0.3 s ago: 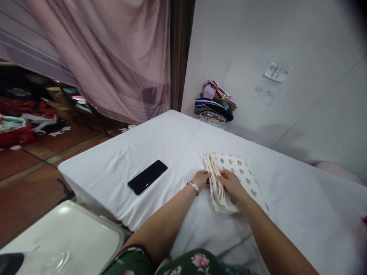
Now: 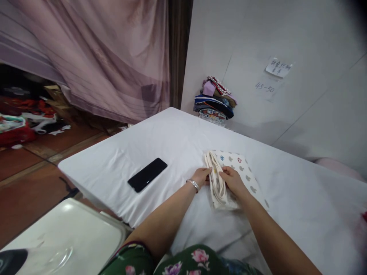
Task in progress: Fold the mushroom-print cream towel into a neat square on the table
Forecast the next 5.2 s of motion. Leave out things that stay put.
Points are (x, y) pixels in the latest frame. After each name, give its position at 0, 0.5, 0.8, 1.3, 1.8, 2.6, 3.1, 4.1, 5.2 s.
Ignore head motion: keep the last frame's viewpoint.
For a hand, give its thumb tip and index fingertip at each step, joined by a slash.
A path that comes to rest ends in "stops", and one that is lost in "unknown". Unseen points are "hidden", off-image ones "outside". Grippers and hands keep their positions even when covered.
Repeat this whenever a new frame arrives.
cream mushroom-print towel: (234, 178) (234, 178) (231, 180) (230, 181) (230, 181) (229, 182) (228, 182) (226, 179) (229, 175)
left hand: (215, 168)/(214, 172) (214, 166)/(213, 172) (216, 169)/(214, 171) (217, 171)/(213, 171) (217, 171)/(214, 171) (217, 174)/(212, 170) (217, 175)/(212, 169) (214, 173)/(210, 166) (213, 169)/(205, 164)
right hand: (219, 172)/(218, 173) (213, 176)/(213, 175) (220, 163)/(218, 167) (213, 161)/(214, 164) (215, 167)/(215, 167) (213, 158)/(211, 159) (210, 153)/(206, 152) (202, 146)/(206, 152) (242, 201)/(238, 185)

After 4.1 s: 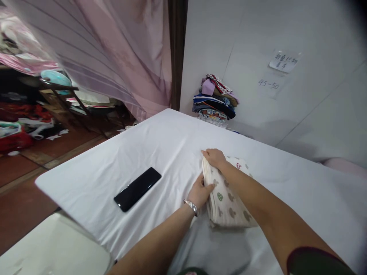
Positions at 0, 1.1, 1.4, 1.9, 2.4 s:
cream mushroom-print towel: (229, 191) (233, 188) (233, 188) (244, 198) (240, 198)
left hand: (215, 184)/(210, 175) (214, 180)/(205, 172) (221, 191)/(205, 174) (231, 206)/(228, 199) (220, 189)/(220, 192)
right hand: (202, 152)/(206, 158) (249, 223)/(244, 202) (270, 205)/(268, 197) (273, 208)/(270, 193) (257, 186)/(256, 180)

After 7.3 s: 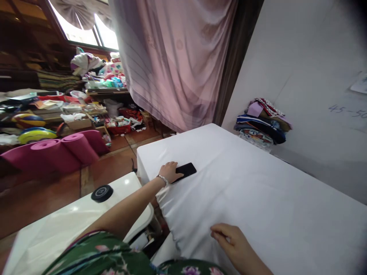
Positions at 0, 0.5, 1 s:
black smartphone: (182, 173) (196, 176) (259, 183)
left hand: (183, 173)/(179, 166) (202, 177)/(198, 175) (260, 178)/(260, 183)
right hand: (214, 233)/(209, 237) (223, 193)/(219, 191) (281, 192)/(275, 187)

